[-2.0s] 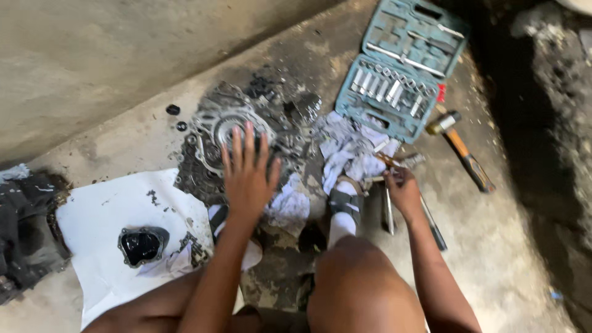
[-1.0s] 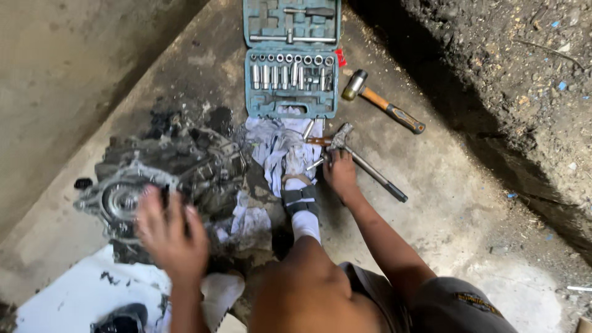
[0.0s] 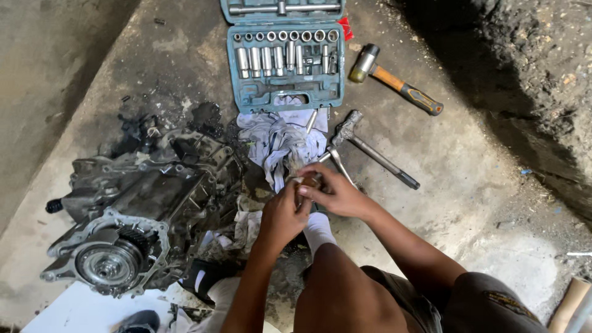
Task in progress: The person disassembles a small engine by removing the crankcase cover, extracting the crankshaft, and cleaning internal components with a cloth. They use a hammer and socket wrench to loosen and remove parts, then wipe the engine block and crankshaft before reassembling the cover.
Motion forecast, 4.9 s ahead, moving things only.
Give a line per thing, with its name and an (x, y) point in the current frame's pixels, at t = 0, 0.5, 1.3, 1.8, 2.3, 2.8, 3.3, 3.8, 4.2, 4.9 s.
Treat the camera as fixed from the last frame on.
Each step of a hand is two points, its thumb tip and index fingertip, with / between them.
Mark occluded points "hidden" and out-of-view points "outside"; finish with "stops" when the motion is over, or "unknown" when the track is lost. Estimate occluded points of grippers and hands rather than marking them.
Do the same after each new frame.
steel ball-peen hammer with dark grip: (372, 153) (372, 153) (372, 153) (372, 153) (372, 153) (374, 152) (383, 141) (383, 163) (360, 165) (361, 172)
screwdriver with amber handle: (309, 181) (325, 187) (393, 136) (416, 119) (337, 162) (280, 207) (262, 268) (193, 220) (174, 232) (165, 228)
left hand: (309, 197)/(300, 187) (321, 198)/(314, 181) (300, 198)/(302, 195) (300, 200)/(299, 198) (343, 187)/(316, 152) (298, 205)/(273, 195) (273, 229)/(273, 247) (235, 174)/(221, 199) (221, 180)/(211, 207) (215, 171)/(206, 199)
right hand: (305, 189)/(302, 172) (326, 189)/(322, 175) (382, 118)/(389, 119) (395, 91)/(392, 100) (354, 139)/(349, 155) (353, 153)/(361, 139) (370, 142)/(379, 138) (363, 157)/(370, 162) (343, 169)/(346, 163) (341, 172)/(344, 167)

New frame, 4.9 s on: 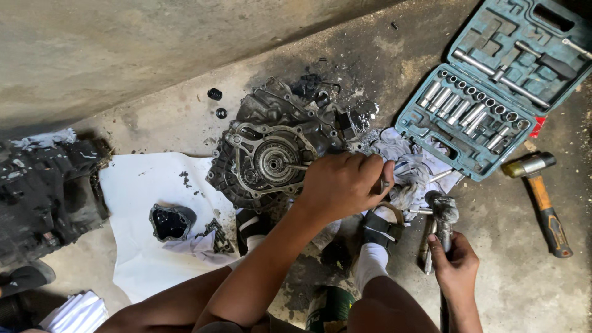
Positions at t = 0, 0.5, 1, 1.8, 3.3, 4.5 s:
steel ball-peen hammer with dark grip: (445, 252) (454, 224) (420, 208) (464, 195) (420, 192) (404, 200)
screwdriver with amber handle: (340, 176) (340, 156) (338, 153) (338, 152) (333, 154) (329, 147)
left hand: (390, 163)/(364, 178) (384, 156)/(368, 147) (379, 155)/(366, 141) (383, 157)/(368, 143) (378, 156)/(362, 150) (372, 152)/(358, 141)
right hand: (434, 238)/(437, 236) (450, 226)/(444, 203) (433, 194)/(414, 184) (487, 181)/(446, 190) (428, 189)/(407, 206) (433, 181)/(409, 206)

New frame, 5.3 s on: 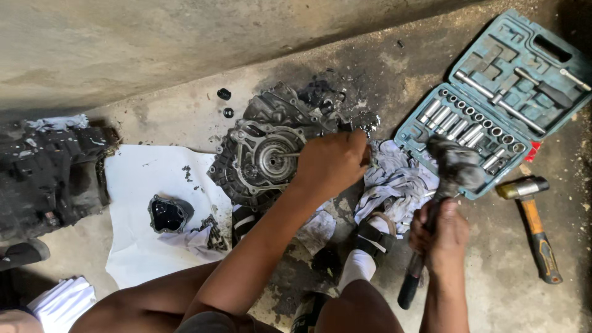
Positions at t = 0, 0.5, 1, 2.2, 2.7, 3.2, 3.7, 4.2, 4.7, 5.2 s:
steel ball-peen hammer with dark grip: (437, 211) (402, 207) (510, 222) (396, 210) (410, 208) (479, 281) (478, 291) hidden hidden hidden
screwdriver with amber handle: (326, 155) (330, 157) (335, 167) (325, 176) (325, 201) (346, 238) (417, 230) hidden hidden hidden
left hand: (366, 166)/(354, 150) (371, 166)/(357, 151) (376, 174)/(365, 160) (351, 181)/(348, 176) (354, 197)/(343, 196) (357, 240)/(358, 229) (427, 241)/(436, 216) (245, 269)/(233, 234) (196, 216)/(188, 189) (187, 212)/(179, 189)
right hand: (454, 202)/(424, 220) (408, 198)/(391, 218) (562, 223)/(490, 230) (397, 223)/(385, 226) (404, 211)/(397, 216) (475, 268)/(477, 287) (435, 212)/(421, 216) (482, 238)/(490, 243) outside outside

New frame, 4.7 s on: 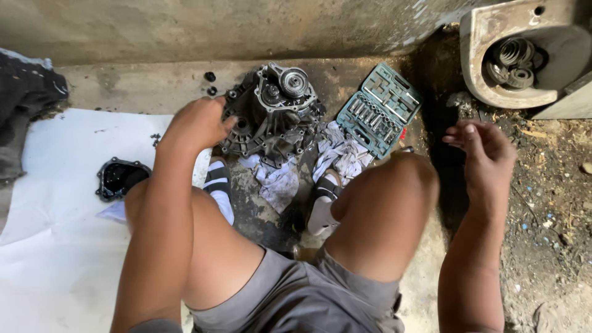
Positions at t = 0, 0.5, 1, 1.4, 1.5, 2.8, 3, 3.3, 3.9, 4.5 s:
left hand: (234, 116)/(223, 102) (209, 127)/(197, 115) (209, 140)/(196, 129) (241, 149)/(230, 140) (246, 151)/(236, 141) (259, 163)/(252, 156) (254, 165)/(246, 157) (255, 173)/(247, 165) (257, 188)/(252, 182) (266, 219)/(267, 208)
right hand: (466, 128)/(459, 126) (400, 151)/(393, 142) (394, 108)/(388, 100) (350, 70)/(356, 65) (342, 89)/(350, 85) (323, 112)/(331, 108) (324, 110)/(332, 107) (330, 107)/(333, 101) (335, 102)/(343, 98) (334, 105)/(341, 99)

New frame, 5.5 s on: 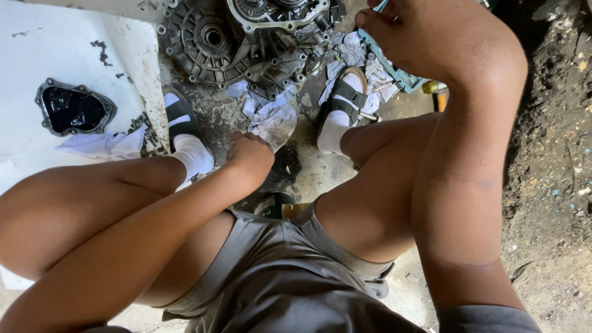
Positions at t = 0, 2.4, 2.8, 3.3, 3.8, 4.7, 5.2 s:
left hand: (253, 162)/(257, 144) (255, 159)/(260, 143) (253, 160)/(257, 142) (250, 159)/(251, 145) (287, 84)/(287, 75) (259, 99)/(275, 94) (273, 125)/(276, 127)

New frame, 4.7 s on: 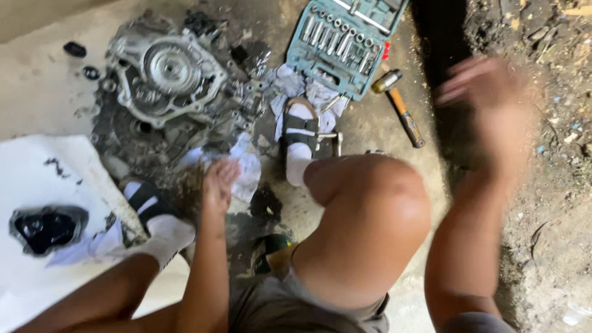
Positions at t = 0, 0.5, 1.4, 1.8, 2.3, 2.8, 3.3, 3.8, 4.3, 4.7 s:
screwdriver with amber handle: hidden hidden (368, 132) (277, 136) (260, 133) (268, 133) (264, 136) (262, 135) (254, 139) (256, 142)
left hand: (212, 160)/(228, 147) (240, 172)/(245, 172) (150, 101)/(140, 90) (205, 46)/(189, 37) (204, 53)/(190, 42) (207, 60)/(190, 50) (204, 62)/(187, 51) (200, 62)/(188, 51) (212, 145)/(221, 135) (197, 145)/(220, 127)
right hand: (464, 82)/(451, 82) (345, 147)/(349, 145) (365, 134)/(375, 130) (269, 138)/(272, 134) (259, 140)/(265, 140) (259, 134)/(261, 129) (250, 133)/(255, 132) (255, 136)/(257, 134) (252, 146)/(259, 143) (252, 145)/(261, 146)

